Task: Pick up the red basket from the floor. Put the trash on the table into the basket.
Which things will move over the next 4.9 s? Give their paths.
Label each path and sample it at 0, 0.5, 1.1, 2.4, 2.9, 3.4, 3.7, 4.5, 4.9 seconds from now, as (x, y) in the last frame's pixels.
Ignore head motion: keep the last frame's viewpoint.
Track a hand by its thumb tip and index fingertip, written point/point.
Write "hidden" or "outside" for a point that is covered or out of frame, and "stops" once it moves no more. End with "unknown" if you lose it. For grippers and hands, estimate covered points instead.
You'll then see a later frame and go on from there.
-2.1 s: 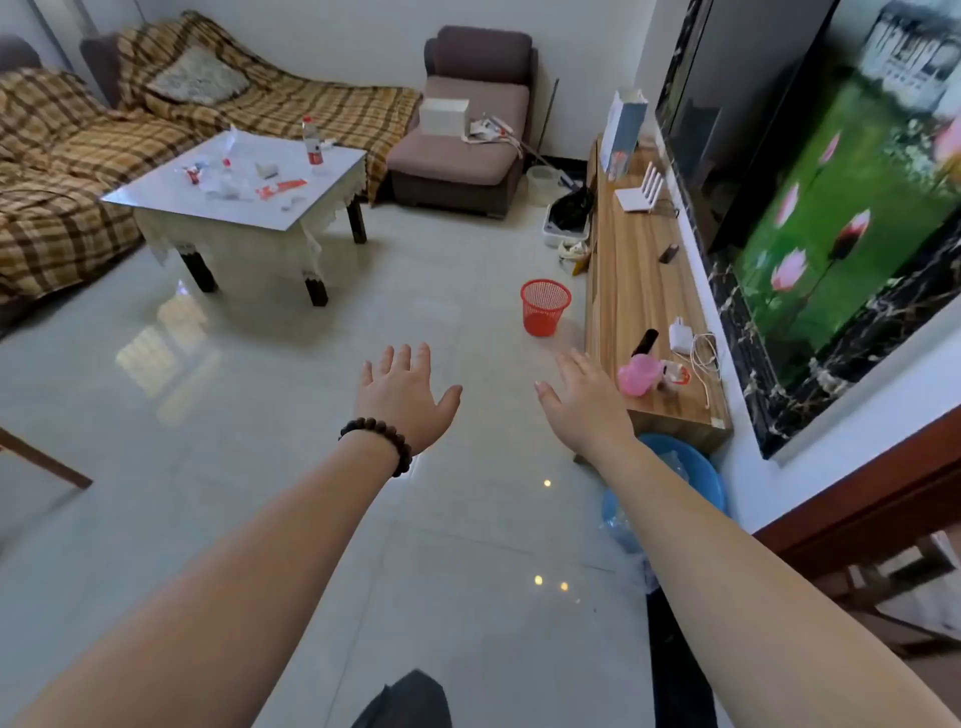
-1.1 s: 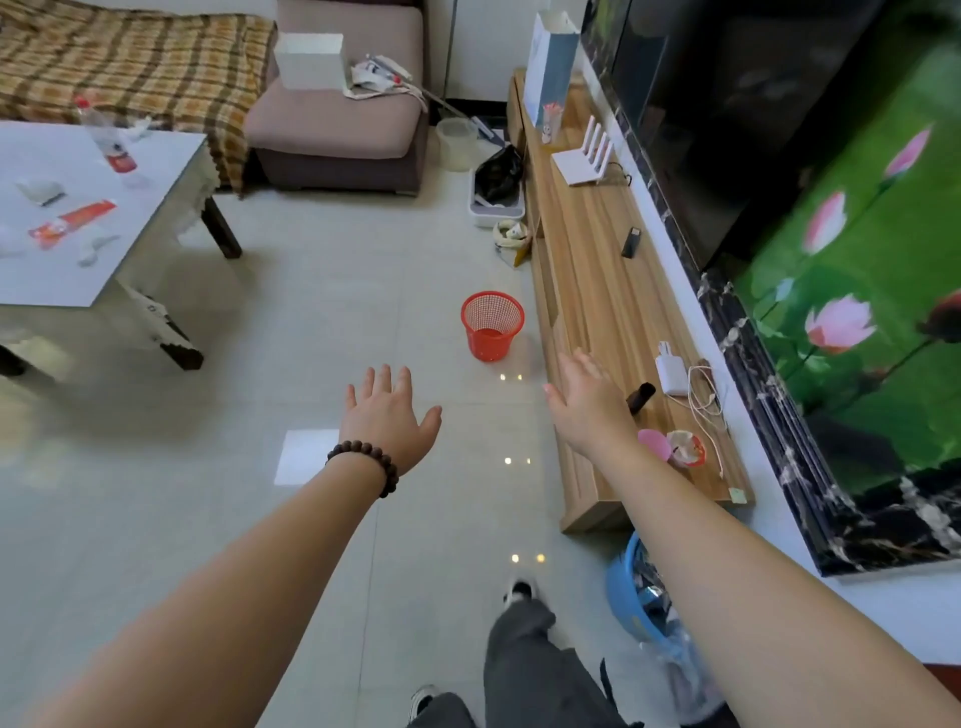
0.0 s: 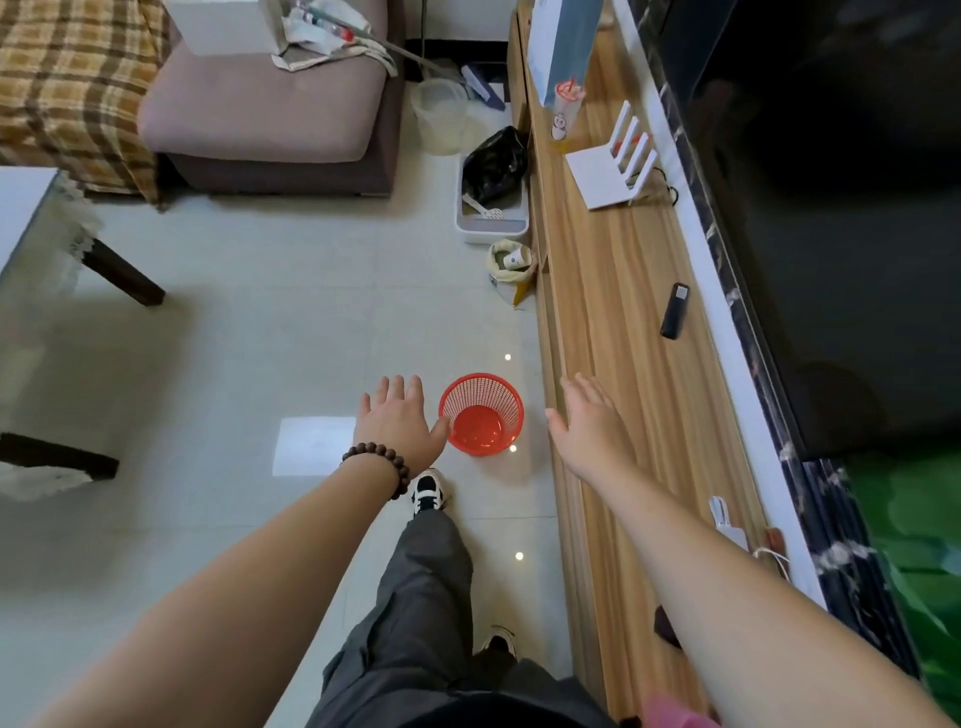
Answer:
red plastic basket: (482, 414) (482, 414) (482, 420) (405, 233) (238, 279) outside outside outside outside
left hand: (444, 412)/(411, 371) (439, 331)/(421, 303) (457, 402)/(442, 387) (327, 206)/(306, 186) (127, 279)/(91, 252) outside outside outside outside
right hand: (551, 405)/(567, 373) (518, 344)/(529, 329) (508, 408)/(523, 392) (472, 177)/(466, 144) (277, 193)/(267, 164) outside outside outside outside

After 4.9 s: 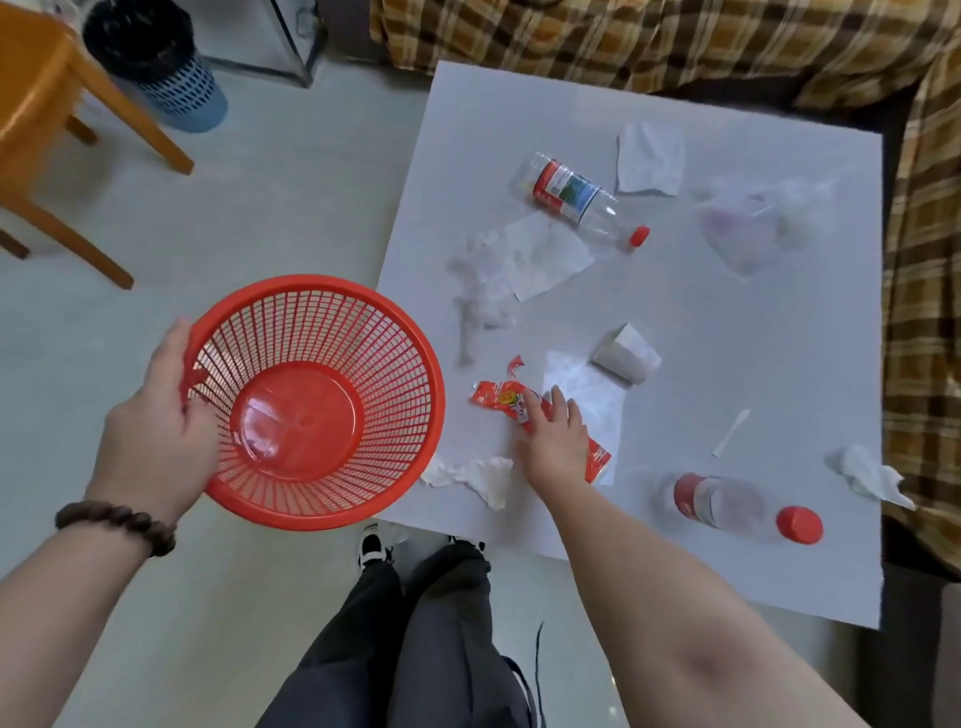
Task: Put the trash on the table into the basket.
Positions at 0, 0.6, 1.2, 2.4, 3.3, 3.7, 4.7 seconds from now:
red plastic basket: (314, 402) (330, 375) (354, 412) (239, 414) (199, 404) (394, 406) (618, 439)
red snack wrapper: (529, 408) (510, 344) (350, 360) (264, 432) (338, 432) (399, 428) (603, 464)
twisted white tissue: (473, 476) (473, 476) hidden (434, 468) (192, 361) (367, 390) (576, 429)
clear bottle with red label: (736, 506) (736, 506) (736, 506) (736, 506) (736, 506) (736, 506) (805, 434)
left hand: (197, 389)/(175, 318) (213, 363)/(201, 284) (198, 383)/(186, 266) (122, 409)/(97, 337) (41, 374)/outside (278, 356)/(294, 249) (513, 405)/(520, 317)
right hand: (533, 437)/(531, 389) (526, 373)/(518, 368) (352, 378)/(346, 354) (462, 479)/(450, 465) (210, 382)/(197, 318) (452, 440)/(459, 375) (913, 472)/(931, 443)

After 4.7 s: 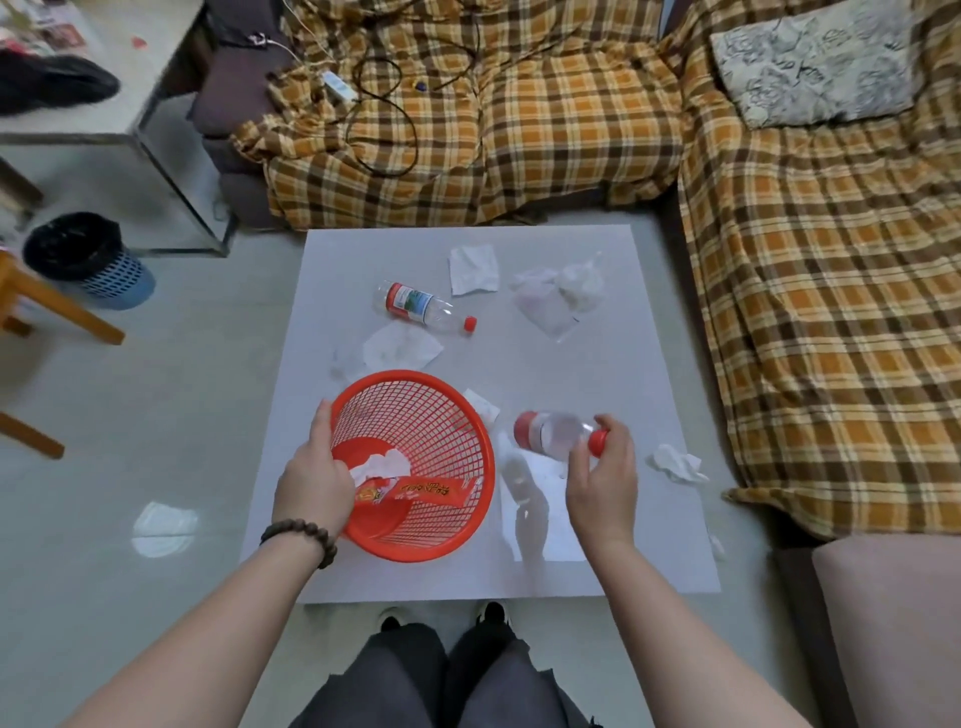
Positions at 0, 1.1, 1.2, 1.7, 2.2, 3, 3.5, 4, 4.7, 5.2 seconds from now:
red plastic basket: (410, 465) (351, 453) (339, 458) (309, 477) (321, 451) (344, 450) (465, 423) (512, 417) (532, 426) (528, 420)
red snack wrapper: (419, 489) (371, 476) (362, 475) (348, 482) (348, 471) (368, 481) (499, 452) (554, 439) (566, 447) (529, 445)
twisted white tissue: (381, 465) (304, 473) (295, 475) (285, 488) (275, 481) (298, 467) (430, 431) (495, 423) (493, 431) hidden
clear bottle with red label: (556, 435) (371, 443) (358, 446) (334, 462) (335, 442) (361, 439) (481, 421) (531, 414) (535, 422) (569, 413)
white paper cup: (480, 407) (480, 407) (480, 407) (456, 412) (382, 393) (299, 502) (433, 463) (515, 441) (514, 452) (501, 453)
crumpled white tissue: (679, 464) (679, 464) (679, 464) (679, 464) (679, 464) (679, 464) (679, 464) (657, 456) (608, 398) (475, 422)
left hand: (325, 456)/(321, 397) (258, 459)/(250, 401) (246, 464)/(236, 410) (227, 495)/(206, 446) (222, 471)/(205, 417) (251, 446)/(247, 384) (392, 412)/(393, 359) (452, 415)/(440, 367) (463, 429)/(453, 375) (449, 423)/(437, 369)
right hand: (581, 439)/(589, 419) (449, 418)/(456, 383) (473, 423)/(479, 391) (475, 426)/(453, 390) (385, 423)/(379, 377) (362, 489)/(364, 444) (630, 477)/(647, 447) (664, 472)/(663, 440) (605, 402)/(599, 394) (494, 435)/(486, 387)

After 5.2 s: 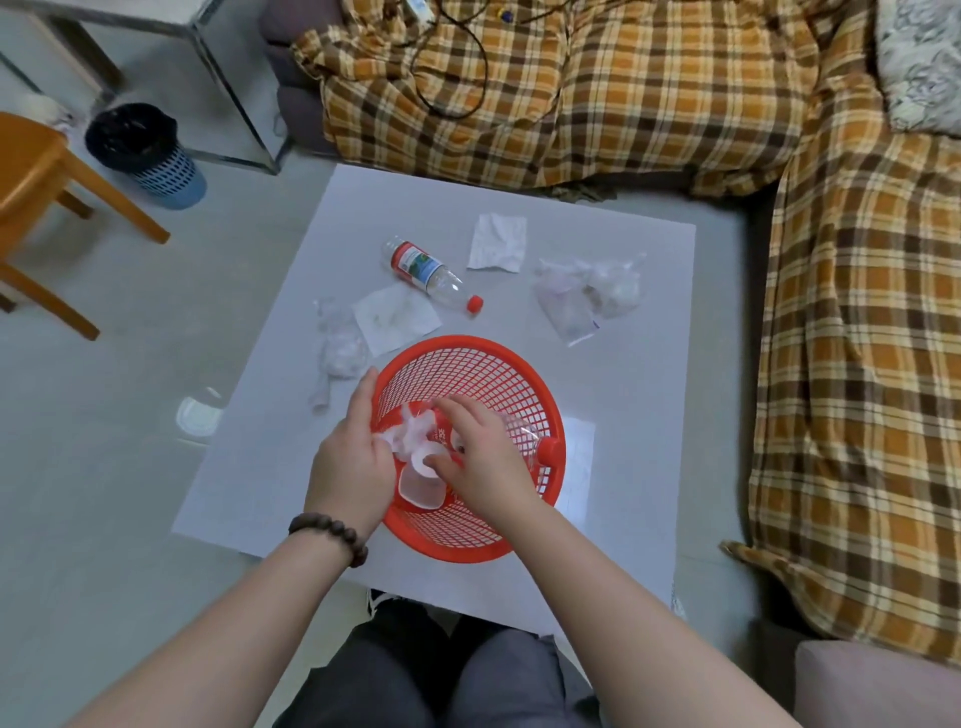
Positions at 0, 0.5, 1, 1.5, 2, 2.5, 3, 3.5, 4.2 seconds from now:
red plastic basket: (466, 447) (392, 435) (391, 462) (370, 476) (275, 482) outside outside outside (134, 184)
red snack wrapper: (470, 471) (433, 458) (434, 481) (404, 499) (247, 534) (52, 578) outside outside (149, 223)
clear bottle with red label: (526, 446) (418, 423) (422, 447) (386, 459) (277, 464) (7, 546) outside outside (157, 191)
white paper cup: (422, 479) (374, 469) (383, 489) (341, 513) (262, 535) outside outside outside (111, 213)
crumpled white tissue: (408, 432) (346, 429) (356, 451) (307, 473) (199, 506) outside outside outside (99, 165)
small white plastic spoon: hidden hidden (528, 490) (441, 438) (299, 503) (24, 596) outside outside (135, 216)
left hand: (371, 430)/(373, 365) (306, 437)/(299, 375) (316, 461)/(307, 405) (280, 479)/(264, 421) (156, 520)/(114, 459) outside outside outside (74, 144)/(91, 104)
right hand: (427, 452)/(435, 395) (532, 472)/(560, 442) (553, 487)/(543, 481) (460, 445)/(462, 447) (286, 473)/(293, 427) (97, 541)/(101, 467) outside (46, 327)/(54, 278) (190, 233)/(222, 203)

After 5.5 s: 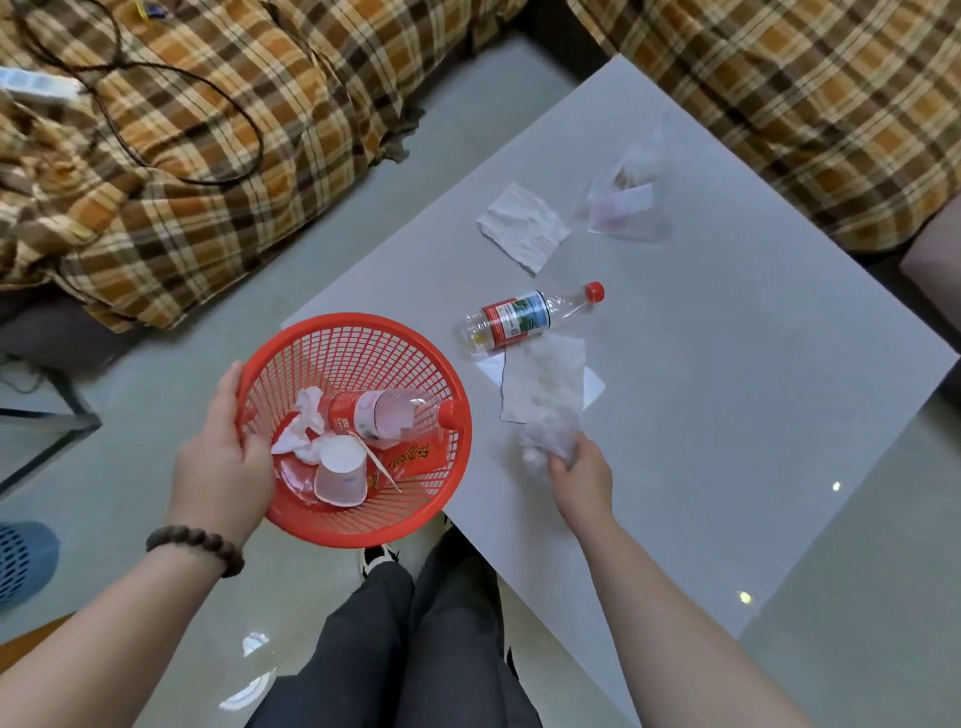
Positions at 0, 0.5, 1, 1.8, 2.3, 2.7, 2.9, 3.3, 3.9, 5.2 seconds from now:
red plastic basket: (354, 429) (419, 408) (356, 384) (324, 376) (313, 394) (347, 375) (347, 366) (318, 373) (303, 382) (223, 382)
red snack wrapper: (408, 456) (404, 442) (399, 425) (391, 393) (372, 422) (385, 408) (392, 401) (405, 386) (387, 385) hidden
clear bottle with red label: (390, 414) (526, 399) (399, 368) (378, 357) (358, 377) (428, 351) (424, 342) (374, 351) (358, 356) hidden
white paper cup: (341, 470) (377, 461) (334, 441) (327, 414) (307, 455) hidden hidden hidden hidden hidden
small white plastic spoon: (378, 464) (380, 447) (382, 427) (365, 406) (349, 437) hidden hidden hidden hidden hidden
crumpled thin plastic bag: (551, 440) (375, 376) (311, 365) (287, 360) (268, 389) (252, 363) (260, 356) (243, 363) (231, 374) (94, 378)
stained flat white tissue: (542, 377) (542, 377) (542, 377) (524, 385) (473, 349) (322, 400) (322, 395) (326, 404) (318, 407) (205, 467)
clear bottle with red and blue picture label: (529, 315) (529, 315) (529, 315) (529, 315) (529, 315) (529, 315) (529, 315) (529, 315) (520, 326) (190, 352)
left hand: (256, 424)/(237, 359) (290, 403)/(279, 310) (237, 383)/(213, 302) (223, 378)/(193, 314) (201, 407)/(168, 347) (218, 377)/(183, 311) (215, 374)/(178, 301) (194, 374)/(163, 313) (189, 401)/(148, 338) (43, 423)/outside
right hand: (559, 451)/(553, 440) (410, 393)/(400, 347) (403, 376)/(415, 325) (549, 389)/(542, 376) (495, 343)/(484, 338) (338, 396)/(319, 378) (344, 401)/(318, 372) (494, 320)/(482, 303) (515, 341)/(501, 305) (190, 381)/(168, 224)

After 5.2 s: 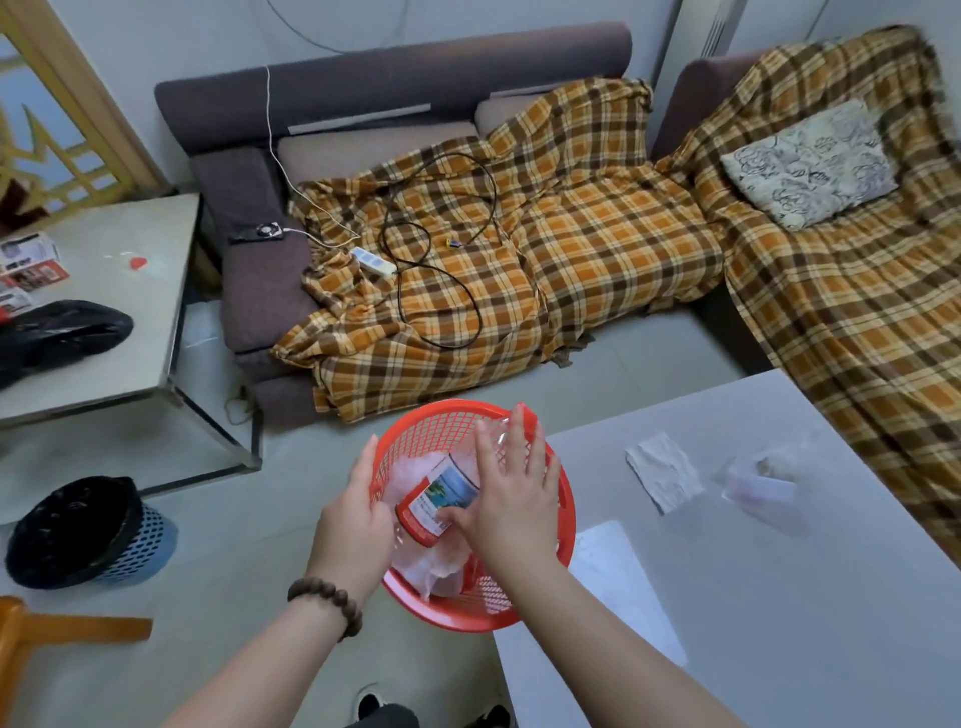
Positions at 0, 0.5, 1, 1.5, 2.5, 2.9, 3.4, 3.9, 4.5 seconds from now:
red plastic basket: (467, 513) (416, 472) (361, 380) (348, 277) (595, 268) (684, 281) (782, 296) (785, 332) (789, 340)
red snack wrapper: hidden (463, 504) hidden hidden hidden hidden (742, 324) (752, 353) (757, 363)
clear bottle with red label: hidden (462, 463) (404, 379) (383, 284) (614, 292) (695, 313) (777, 333) (777, 360) (783, 370)
white paper cup: hidden hidden (361, 431) (336, 318) (559, 291) (642, 297) (730, 301) (747, 323) (750, 332)
small white plastic spoon: hidden (441, 519) (388, 416) (358, 311) (579, 299) (658, 310) (739, 317) (749, 339) (754, 349)
crumpled thin plastic bag: (408, 480) (362, 451) (323, 366) (320, 262) (587, 244) (684, 258) (790, 283) (808, 315) (812, 321)
stained flat white tissue: (432, 563) (399, 529) (347, 424) (326, 306) (561, 277) (649, 284) (744, 294) (758, 317) (761, 325)
clear bottle with red and blue picture label: (453, 485) (408, 453) (352, 362) (341, 257) (601, 255) (696, 275) (794, 301) (803, 331) (808, 339)
square white tissue: (664, 471) (664, 471) (664, 471) (664, 471) (664, 471) (664, 471) (664, 471) (664, 471) (686, 449)
left hand: (376, 494)/(376, 432) (323, 467)/(317, 408) (287, 380)/(286, 336) (291, 263)/(301, 228) (570, 232)/(594, 212) (674, 239)/(706, 227) (787, 263)/(826, 264) (806, 293)/(846, 299) (809, 298)/(849, 303)
right hand: (441, 501)/(483, 414) (491, 434)/(526, 395) (411, 365)/(439, 345) (391, 272)/(425, 266) (632, 294)/(660, 306) (719, 312)/(741, 336) (803, 318)/(815, 352) (680, 433)/(696, 473) (695, 460)/(697, 468)

